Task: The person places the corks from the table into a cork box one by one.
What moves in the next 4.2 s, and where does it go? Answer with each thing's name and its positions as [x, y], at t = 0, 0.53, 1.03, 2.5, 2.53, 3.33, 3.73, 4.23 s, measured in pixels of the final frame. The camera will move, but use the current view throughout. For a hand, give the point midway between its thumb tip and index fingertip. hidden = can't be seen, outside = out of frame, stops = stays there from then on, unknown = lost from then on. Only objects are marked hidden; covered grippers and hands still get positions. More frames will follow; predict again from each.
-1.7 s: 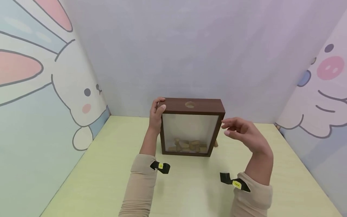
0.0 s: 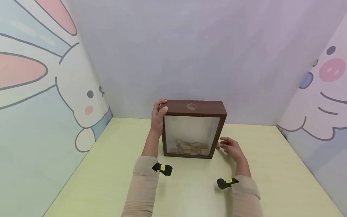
brown wine cork: [218, 146] [218, 146] [219, 145] [226, 138] [226, 138] [218, 131] [217, 116] [215, 103]
right hand: [223, 142] [220, 146] [221, 146] [229, 140] [229, 140] [222, 136] [220, 118] [217, 103]

